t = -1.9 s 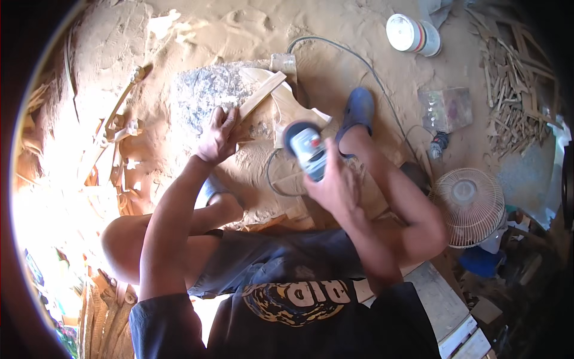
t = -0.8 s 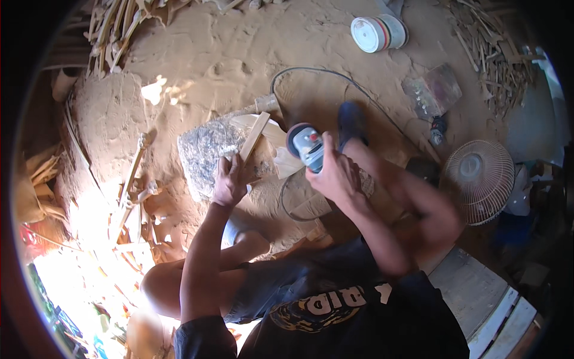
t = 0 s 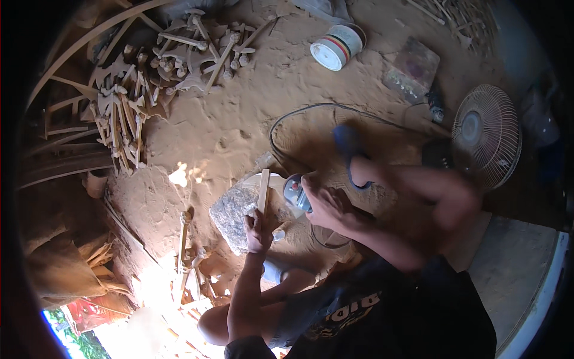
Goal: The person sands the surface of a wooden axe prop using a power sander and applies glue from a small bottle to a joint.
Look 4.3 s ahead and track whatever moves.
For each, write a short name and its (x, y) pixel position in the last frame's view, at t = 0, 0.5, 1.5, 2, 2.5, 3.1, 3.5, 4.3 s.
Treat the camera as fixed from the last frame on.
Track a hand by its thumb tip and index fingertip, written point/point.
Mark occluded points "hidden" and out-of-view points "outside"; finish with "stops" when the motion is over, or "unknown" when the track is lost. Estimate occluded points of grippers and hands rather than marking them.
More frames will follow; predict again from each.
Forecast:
wooden axe prop: (263, 196) (253, 192) (290, 214) (292, 215) (290, 214) (294, 212) (292, 213) (266, 214)
teal and silver power sander: (307, 201) (349, 169) (293, 214) (297, 210) (293, 210) (286, 214) (295, 199) (324, 193)
left hand: (266, 224)/(259, 209) (265, 213)/(258, 208) (315, 219)/(321, 224) (316, 220)/(319, 224) (315, 220)/(318, 223) (318, 219)/(318, 221) (316, 220)/(317, 223) (280, 216)/(279, 213)
right hand: (310, 215)/(305, 184) (333, 157)/(345, 134) (279, 221)/(261, 194) (284, 215)/(266, 188) (281, 214)/(263, 186) (274, 219)/(254, 194) (282, 204)/(266, 174) (309, 195)/(300, 157)

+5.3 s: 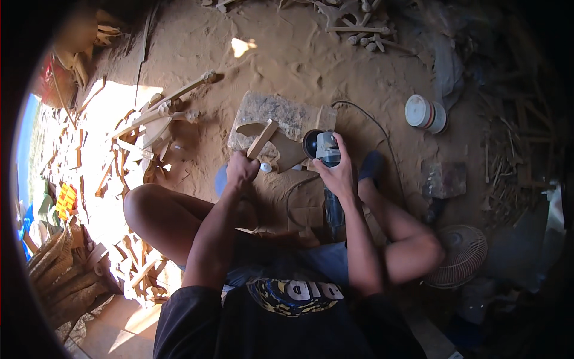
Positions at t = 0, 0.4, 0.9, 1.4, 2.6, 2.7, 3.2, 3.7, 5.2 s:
wooden axe prop: (259, 144) (259, 142) (259, 142) (261, 144) (260, 142) (261, 142) (262, 142) (266, 123) (266, 152)
teal and silver power sander: (332, 172) (333, 172) (333, 170) (311, 168) (313, 176) (312, 177) (332, 160) (352, 177) (326, 197)
left hand: (254, 162)/(253, 155) (253, 162)/(251, 157) (254, 160)/(252, 154) (256, 161)/(253, 156) (255, 160)/(252, 154) (255, 161)/(252, 155) (257, 160)/(254, 154) (266, 124)/(270, 129) (268, 169)/(270, 177)
right hand: (317, 160)/(335, 134) (321, 160)/(337, 134) (322, 158)/(341, 133) (294, 154)/(314, 125) (299, 159)/(322, 132) (299, 161)/(321, 135) (320, 160)/(335, 131) (339, 167)/(367, 141) (314, 196)/(321, 162)

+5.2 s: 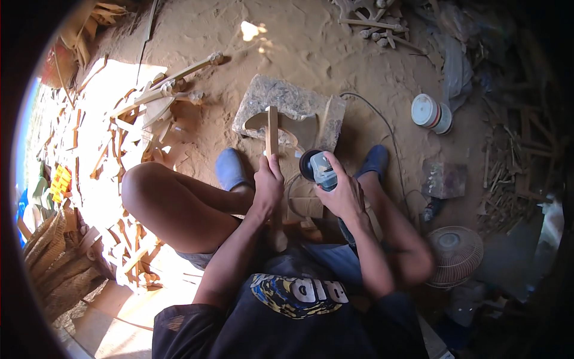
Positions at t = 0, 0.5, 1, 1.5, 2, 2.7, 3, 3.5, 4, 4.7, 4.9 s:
teal and silver power sander: (331, 188) (326, 166) (311, 155) (318, 165) (319, 161) (311, 161) (317, 169) (370, 182) (344, 174) (322, 179) (323, 179)
left hand: (272, 156)/(273, 165) (271, 156)/(273, 165) (271, 157)/(274, 166) (270, 157)/(274, 169) (269, 156)/(273, 166) (270, 157)/(273, 169) (270, 157)/(273, 168) (274, 174)/(263, 175) (277, 178)/(268, 175) (285, 181)/(273, 177) (283, 183)/(273, 176)
right hand: (319, 186)/(328, 152) (312, 162)/(325, 127) (296, 153)/(306, 115) (304, 162)/(314, 127) (303, 157)/(318, 121) (296, 156)/(307, 121) (303, 167)/(313, 133) (360, 168)/(383, 142) (332, 172)/(347, 139) (307, 170)/(321, 138) (307, 170)/(325, 138)

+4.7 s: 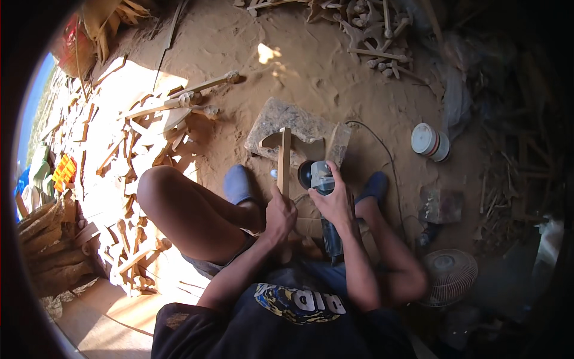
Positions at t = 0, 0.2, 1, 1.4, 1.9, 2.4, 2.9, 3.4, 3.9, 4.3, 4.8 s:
wooden axe prop: (284, 160) (282, 160) (275, 163) (283, 116) (311, 150) (317, 157) (319, 161) (320, 160) (320, 160) (328, 156) (332, 155)
teal and silver power sander: (326, 199) (328, 199) (363, 203) (402, 209) (395, 214) (350, 200) (345, 200) (350, 184) (362, 191) (355, 194) (348, 195)
left hand: (290, 200)/(280, 195) (288, 201)/(280, 195) (280, 198)/(272, 194) (258, 140)/(264, 128) (290, 135)/(271, 116) (289, 164)/(281, 166) (287, 173)/(287, 161) (290, 164)/(282, 170) (293, 164)/(280, 168) (296, 157)/(277, 158) (300, 157)/(280, 155)
right hand: (313, 190)/(328, 161) (313, 190)/(331, 162) (352, 191)/(374, 165) (398, 196)/(424, 182) (389, 201)/(414, 186) (341, 201)/(358, 176) (337, 201)/(351, 173) (344, 184)/(360, 160) (355, 187)/(374, 165) (345, 189)/(362, 163) (339, 191)/(354, 166)

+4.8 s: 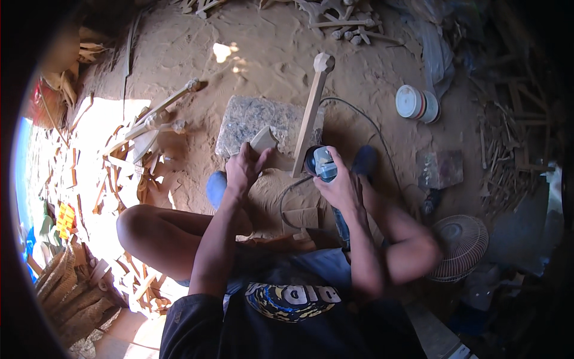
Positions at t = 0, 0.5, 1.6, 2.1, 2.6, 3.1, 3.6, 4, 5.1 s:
wooden axe prop: (304, 142) (303, 144) (295, 143) (289, 144) (293, 147) (293, 147) (294, 147) (294, 148) (291, 144)
teal and silver power sander: (330, 181) (328, 177) (351, 178) (346, 191) (325, 196) (322, 195) (326, 193) (336, 181) (368, 191)
left hand: (270, 153)/(251, 154) (271, 154)/(252, 154) (263, 149)/(246, 154) (276, 168)/(281, 149) (277, 167)/(282, 157) stops
right hand: (319, 179)/(331, 149) (321, 177)/(327, 145) (340, 174)/(358, 146) (334, 191)/(352, 164) (317, 200)/(326, 175) (315, 201)/(322, 174) (318, 196)/(327, 168) (327, 182)/(340, 154) (358, 179)/(374, 155)

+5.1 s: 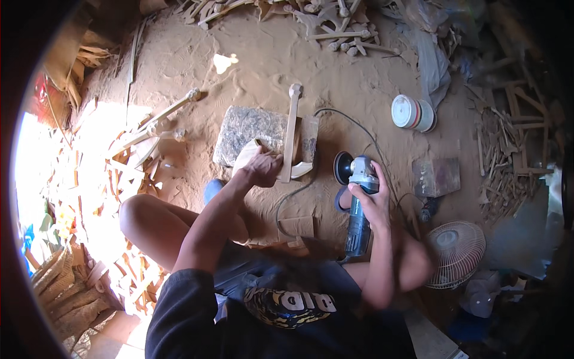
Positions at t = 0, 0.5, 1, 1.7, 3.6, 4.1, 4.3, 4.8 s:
wooden axe prop: (289, 153) (243, 106) (277, 164) (285, 171) (283, 175) (283, 174) (283, 174) (280, 170)
teal and silver power sander: (361, 197) (436, 166) (358, 173) (307, 161) (318, 173) (326, 182) (336, 191) (358, 177)
left hand: (271, 174)/(276, 164) (246, 110)/(244, 105) (269, 140)/(264, 137) (277, 147)/(271, 148) (280, 148)/(274, 150) (281, 146)/(274, 153) (279, 145)/(273, 152) (276, 141)/(270, 148)
right hand: (352, 185)/(368, 163) (467, 138)/(468, 134) (342, 165)/(365, 131) (295, 159)/(304, 127) (305, 165)/(313, 134) (313, 171)/(324, 145) (323, 180)/(335, 154) (346, 169)/(370, 138)

